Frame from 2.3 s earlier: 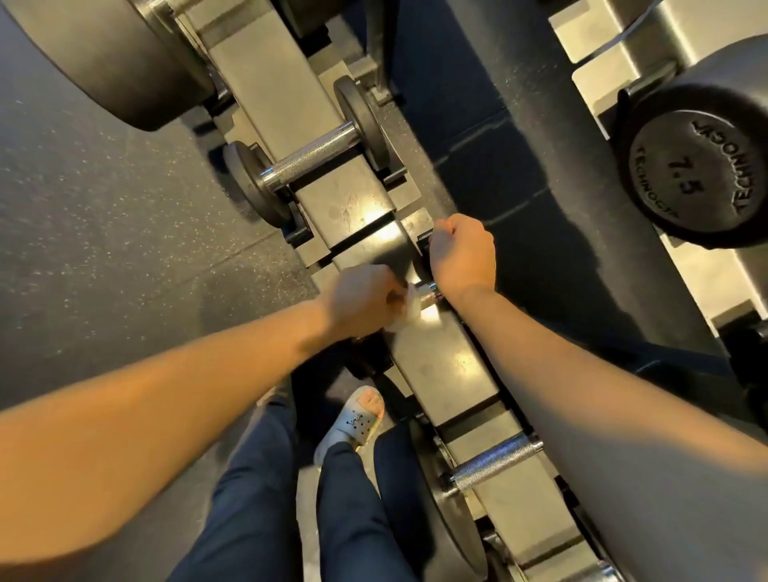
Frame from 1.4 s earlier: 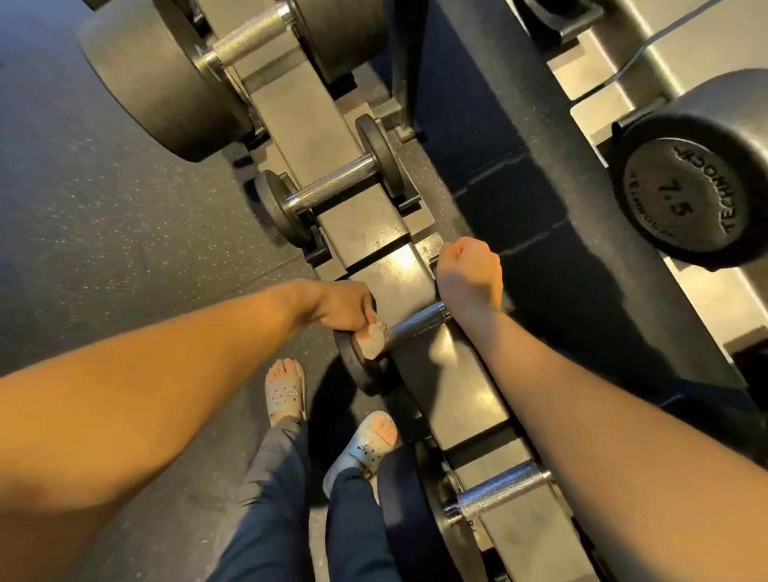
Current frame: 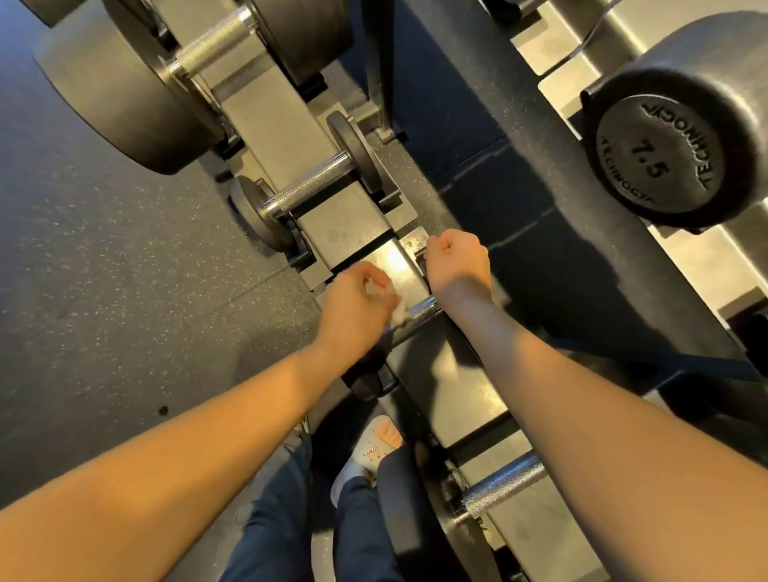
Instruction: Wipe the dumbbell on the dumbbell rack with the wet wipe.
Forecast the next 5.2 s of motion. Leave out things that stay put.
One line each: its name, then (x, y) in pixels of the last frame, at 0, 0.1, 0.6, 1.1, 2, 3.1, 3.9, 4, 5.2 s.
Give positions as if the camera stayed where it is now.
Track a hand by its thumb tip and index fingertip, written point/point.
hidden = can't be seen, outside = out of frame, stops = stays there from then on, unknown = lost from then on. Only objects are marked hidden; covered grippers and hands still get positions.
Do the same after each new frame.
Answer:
white wet wipe: (394, 310) (409, 302) (417, 313) (392, 318) hidden (289, 176) (271, 191) (269, 193) (293, 173)
left hand: (394, 295)/(390, 284) (410, 294)/(399, 279) (413, 312)/(415, 311) (395, 326)/(384, 324) (369, 343)/(366, 337) (264, 242)/(254, 177) (277, 241)/(257, 182) (277, 238)/(255, 183) (271, 245)/(257, 180)
right hand: (434, 235)/(429, 258) (433, 237)/(428, 258) (434, 236)/(432, 262) (435, 237)/(430, 263) (439, 239)/(430, 259) (293, 175)/(288, 175) (276, 199)/(274, 199) (275, 214)/(276, 219) (295, 170)/(301, 168)

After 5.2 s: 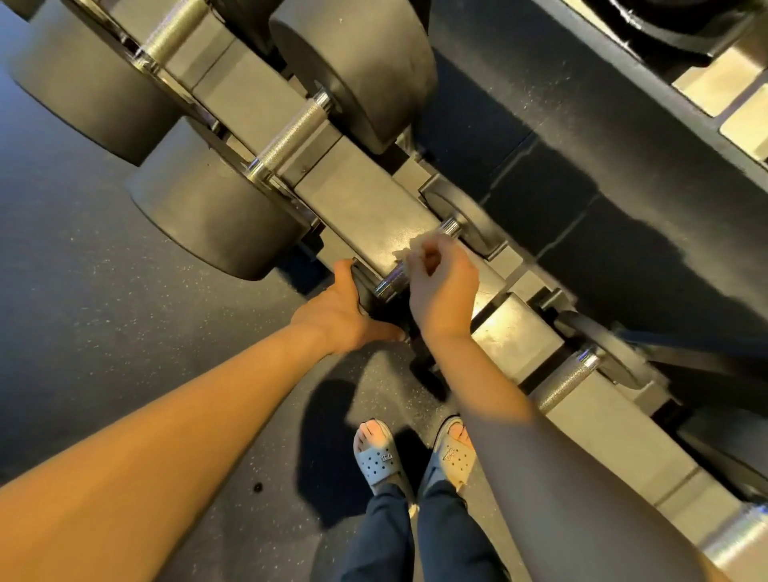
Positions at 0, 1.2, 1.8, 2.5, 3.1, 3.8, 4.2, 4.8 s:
white wet wipe: (406, 256) hidden (415, 262) (449, 244) (421, 248) (452, 232) (439, 223) (447, 253)
left hand: (401, 337)/(360, 265) (405, 330)/(351, 259) (405, 337)/(354, 259) (406, 333)/(361, 263) (413, 333)/(365, 262) (440, 225)/(439, 225) (430, 215)/(431, 220) (431, 236)/(437, 244)
right hand: (409, 252)/(413, 248) (404, 255)/(408, 243) (416, 264)/(420, 269) (450, 260)/(453, 251) (417, 255)/(416, 266) (479, 224)/(452, 226) (462, 175)/(453, 201) (460, 175)/(453, 200)

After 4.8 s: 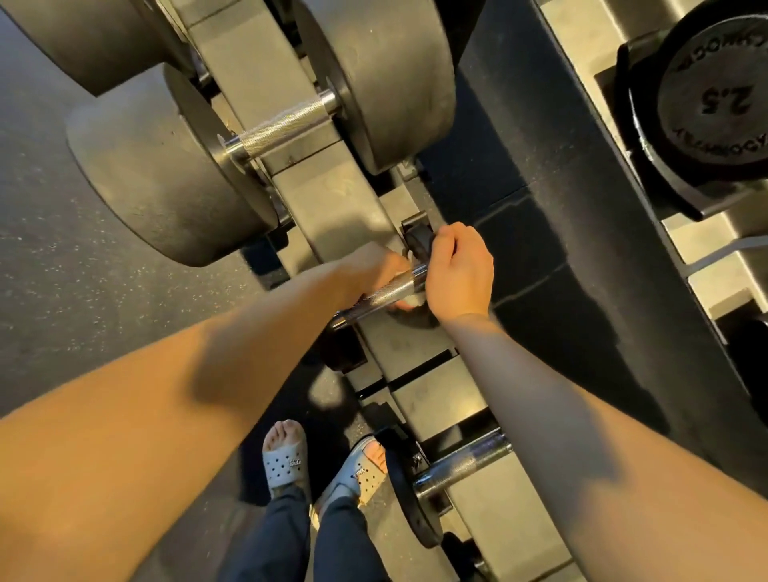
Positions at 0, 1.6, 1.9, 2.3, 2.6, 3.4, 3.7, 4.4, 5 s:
white wet wipe: (410, 296) hidden (347, 305) (415, 276) (377, 316) (357, 318) (395, 300) (350, 328) (356, 331)
right hand: (446, 227)/(432, 248) (452, 232)/(436, 255) (451, 231)/(437, 256) (453, 236)/(438, 256) (455, 240)/(441, 259) (367, 320)/(359, 328) (397, 311)/(404, 305) (351, 322)/(343, 335) (352, 325)/(354, 324)

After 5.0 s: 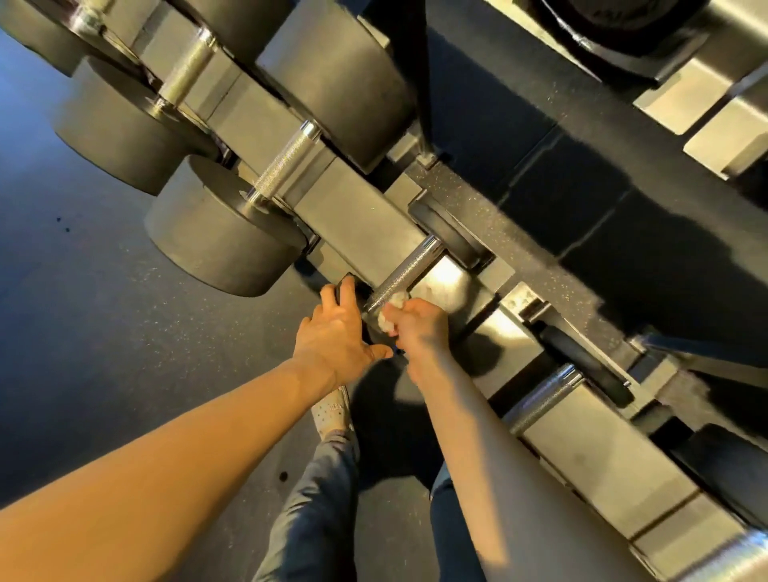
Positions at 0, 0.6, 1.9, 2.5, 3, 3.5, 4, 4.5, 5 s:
white wet wipe: (391, 312) (296, 240) hidden hidden (270, 203) (273, 199) (259, 191) (258, 169) (242, 180)
left hand: (391, 352)/(350, 274) (281, 238)/(285, 231) (168, 167)/(188, 172) (168, 167)/(186, 174) (164, 165)/(185, 171) (173, 165)/(185, 169) (172, 167)/(184, 169) (168, 162)/(188, 171) (169, 161)/(188, 173)
right hand: (386, 307)/(387, 306) (301, 235)/(292, 221) (249, 190)/(268, 202) (243, 180)/(260, 190) (270, 209)/(267, 206) (267, 203)/(269, 191) (264, 191)/(266, 187) (249, 172)/(271, 167) (249, 177)/(259, 183)

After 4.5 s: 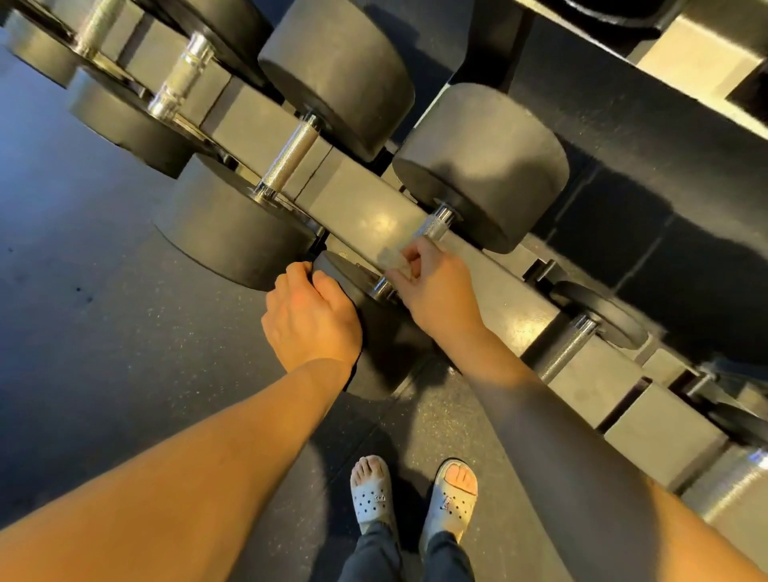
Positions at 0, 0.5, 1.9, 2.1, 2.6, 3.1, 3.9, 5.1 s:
white wet wipe: (394, 262) (370, 272) (424, 267) (410, 285) (402, 286) (374, 282) hidden (442, 225)
right hand: (385, 266)/(405, 258) (380, 270)/(388, 274) (422, 278)/(421, 269) (423, 283)/(414, 279) (402, 257)/(407, 278) (375, 274)/(386, 282) (430, 271)/(407, 244) (436, 235)/(448, 226)

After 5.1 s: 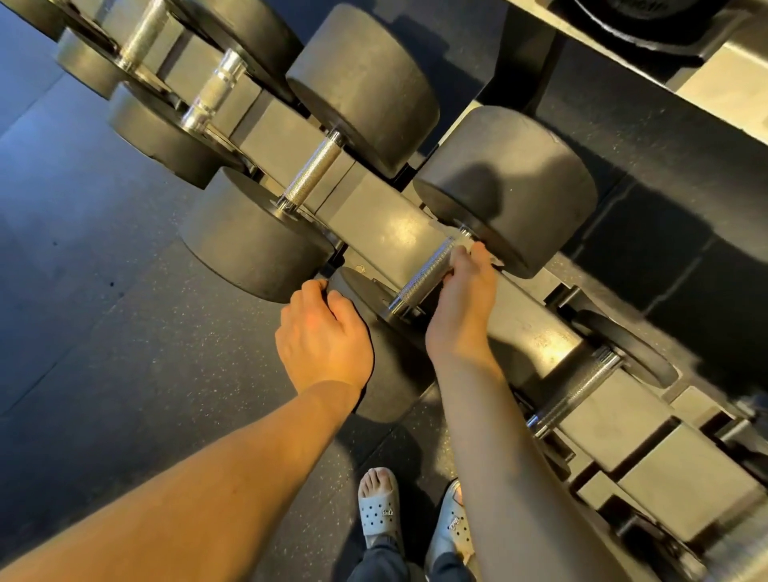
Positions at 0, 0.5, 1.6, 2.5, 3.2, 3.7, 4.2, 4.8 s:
white wet wipe: (461, 246) (446, 249) (468, 248) (458, 236) (449, 231) (444, 238) (453, 241) (436, 253)
left hand: (331, 289)/(329, 282) (330, 288)/(330, 282) (464, 236)/(458, 230) (435, 232)/(452, 216) (444, 235)/(449, 251) (451, 232)/(446, 231) (447, 244)/(448, 249) (441, 245)/(428, 253)
right hand: (454, 256)/(467, 247) (454, 254)/(455, 242) (582, 205)/(597, 193) (561, 138)/(567, 161) (562, 138)/(567, 160) (561, 140)/(564, 161) stops

